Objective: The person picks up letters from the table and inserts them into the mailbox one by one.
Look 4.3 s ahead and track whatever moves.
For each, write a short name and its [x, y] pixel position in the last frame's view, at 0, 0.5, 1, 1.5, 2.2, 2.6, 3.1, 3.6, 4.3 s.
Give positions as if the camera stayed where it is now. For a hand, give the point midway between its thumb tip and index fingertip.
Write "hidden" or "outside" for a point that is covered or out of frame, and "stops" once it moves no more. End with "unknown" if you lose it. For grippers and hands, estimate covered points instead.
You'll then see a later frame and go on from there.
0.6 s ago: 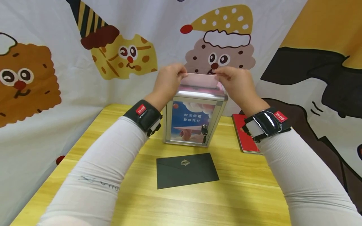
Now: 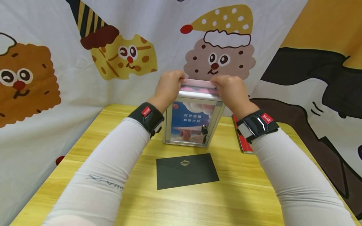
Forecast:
left hand: [187, 79] [188, 82] [188, 82] [192, 97] [184, 155] [183, 162] [182, 164] unknown
right hand: [215, 80] [214, 84] [214, 85] [223, 98] [221, 161] [218, 173] [221, 177] [224, 178] [230, 178]

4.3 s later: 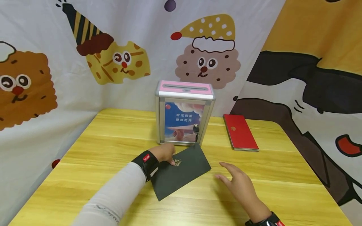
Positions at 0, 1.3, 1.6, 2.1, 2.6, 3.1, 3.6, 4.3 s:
dark green envelope with gold emblem: [180, 171] [202, 98] [203, 78] [197, 68] [192, 70] [190, 72] [190, 78] [189, 82]
left hand: [174, 161] [185, 108] [185, 90] [183, 73] [181, 79] [180, 83] [178, 78] [181, 77]
right hand: [221, 171] [210, 119] [210, 97] [207, 77] [205, 81] [207, 72] [206, 78] [205, 84]

